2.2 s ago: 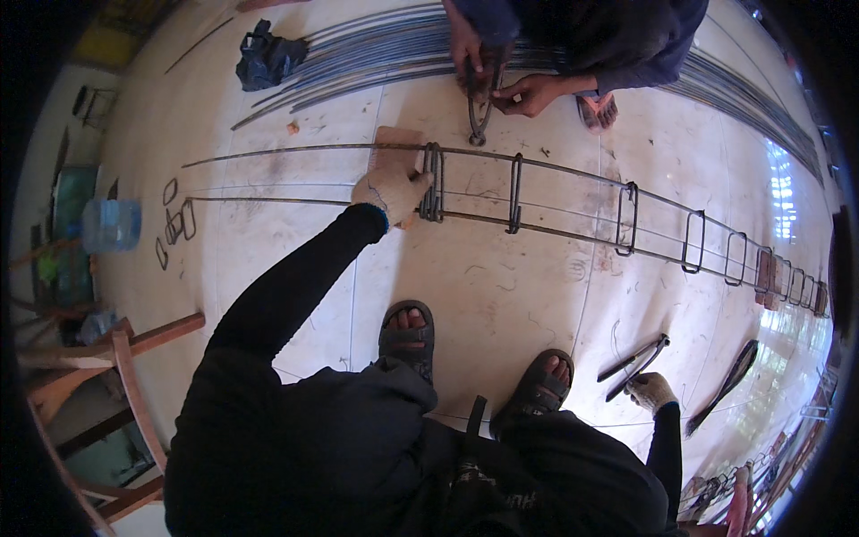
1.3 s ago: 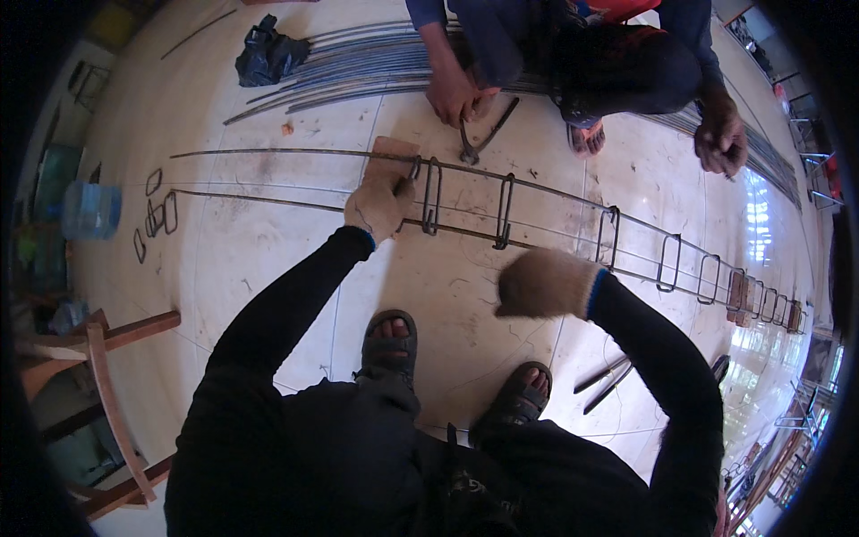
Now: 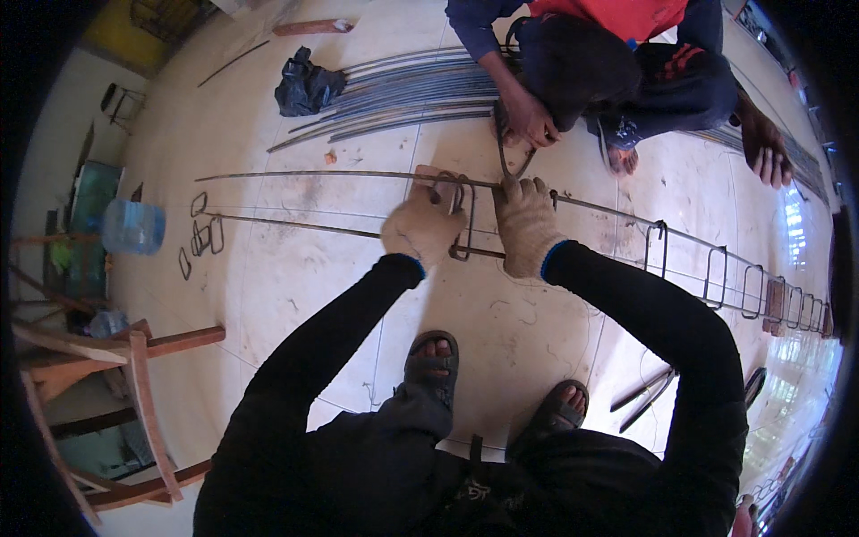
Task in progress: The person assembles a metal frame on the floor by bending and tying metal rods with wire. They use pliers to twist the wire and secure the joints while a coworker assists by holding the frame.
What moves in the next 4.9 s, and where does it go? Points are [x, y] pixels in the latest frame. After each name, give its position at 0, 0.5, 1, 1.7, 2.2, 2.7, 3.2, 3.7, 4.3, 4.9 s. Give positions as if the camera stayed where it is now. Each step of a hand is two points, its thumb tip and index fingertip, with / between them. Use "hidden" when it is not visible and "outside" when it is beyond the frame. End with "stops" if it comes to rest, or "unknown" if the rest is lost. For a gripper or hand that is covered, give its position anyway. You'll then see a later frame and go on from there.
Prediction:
red brick: [435, 192] [435, 192] [435, 192] [435, 192] [435, 192] [455, 214] [456, 207] [463, 209] [444, 210] [454, 222]
rectangular steel stirrup: [438, 207] [332, 194] [327, 203] stops
rectangular steel stirrup: [463, 216] [359, 197] [366, 207] [401, 204] [401, 213] stops
left hand: [458, 212]/[429, 200] [359, 190]/[328, 191] [344, 199]/[323, 191] [397, 216]/[390, 217] [398, 264]/[382, 250] [471, 269]/[433, 254] [487, 241]/[435, 241] [483, 244]/[437, 240] [470, 245]/[418, 258] [463, 273]/[414, 260]
right hand: [520, 245]/[507, 191] [520, 242]/[510, 192] [520, 244]/[512, 200] [511, 245]/[505, 201] [500, 254]/[505, 221] [506, 264]/[513, 260] [510, 255]/[502, 246] [521, 255]/[512, 203] stops

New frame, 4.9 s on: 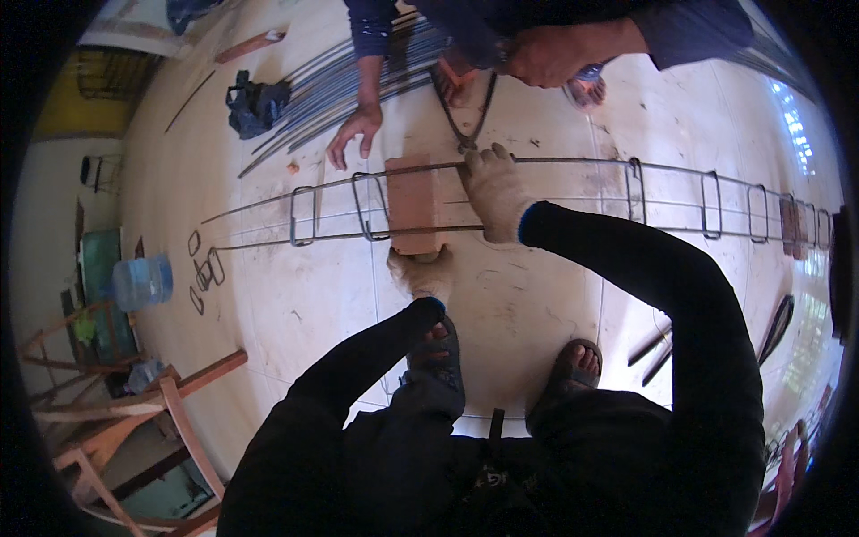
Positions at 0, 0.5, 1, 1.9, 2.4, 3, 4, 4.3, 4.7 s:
long rebar cage frame: [574, 192] [570, 193] [578, 191] [584, 193] [595, 196] [587, 190] [585, 189] [587, 183] [579, 176]
rectangular steel stirrup: [372, 207] [372, 207] [369, 205] [384, 207] [420, 207] [409, 201] [395, 198] stops
left hand: [444, 247]/[394, 245] [364, 263]/[342, 248] [370, 208]/[369, 214] [386, 218]/[390, 222] [417, 221]/[417, 218] [406, 211]/[414, 207] [388, 201]/[394, 208] [391, 188]/[394, 189] [398, 183]/[406, 184]
right hand: [492, 215]/[471, 168] [446, 252]/[440, 237] [459, 298]/[439, 268] [432, 241]/[483, 187] [435, 241]/[487, 192] [417, 236]/[478, 195] [473, 222]/[461, 182] stops

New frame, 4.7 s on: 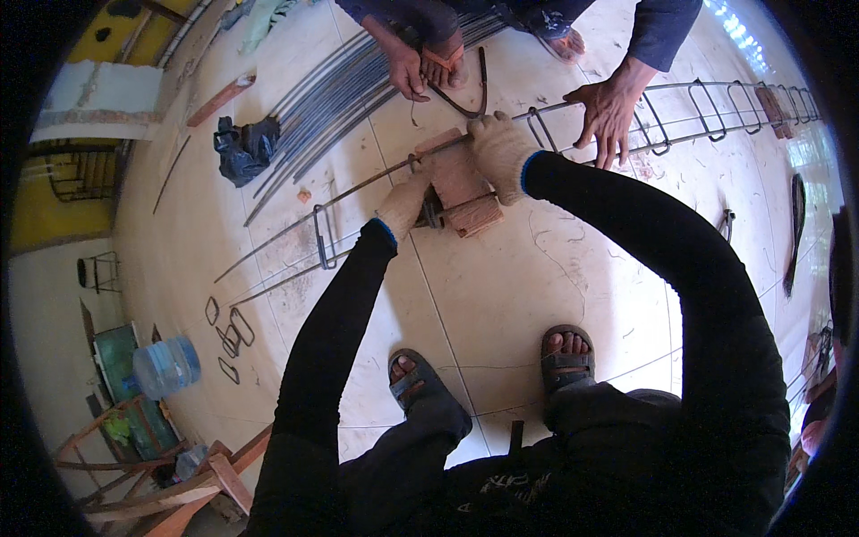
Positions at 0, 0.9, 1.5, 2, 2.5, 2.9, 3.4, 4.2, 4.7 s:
long rebar cage frame: [597, 126] [614, 138] [609, 132] [609, 129] [616, 116] stops
red brick: [458, 183] [458, 183] [458, 183] [458, 183] [458, 183] [458, 183] [476, 192] [507, 165] [504, 163]
rectangular steel stirrup: [425, 191] [451, 187] [444, 185] [443, 180] [428, 169] [425, 167] [440, 173] stops
left hand: [432, 173]/[436, 178] [450, 186]/[447, 187] [452, 185]/[451, 188] [447, 180]/[451, 184] [431, 168]/[436, 173] [431, 165]/[430, 171] [460, 237]/[444, 217] [500, 166]/[491, 157] [495, 176]/[493, 169]
right hand: [513, 189]/[495, 151] [472, 205]/[494, 140] [472, 214]/[518, 152] [472, 208]/[513, 143] [461, 193]/[510, 126] [494, 234]/[497, 187] [481, 177]/[501, 172] [522, 158]/[521, 160] [519, 160]/[525, 156]

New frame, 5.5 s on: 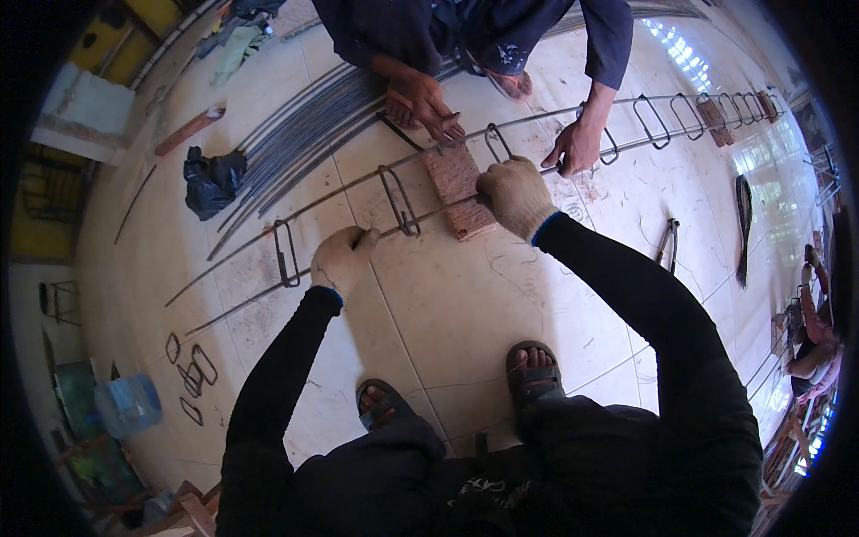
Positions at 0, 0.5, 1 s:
left hand: [376, 232]/[364, 244] [378, 241]/[365, 240] [359, 194]/[349, 164]
right hand: [483, 200]/[488, 193] [483, 221]/[484, 212] [429, 249]/[435, 236]

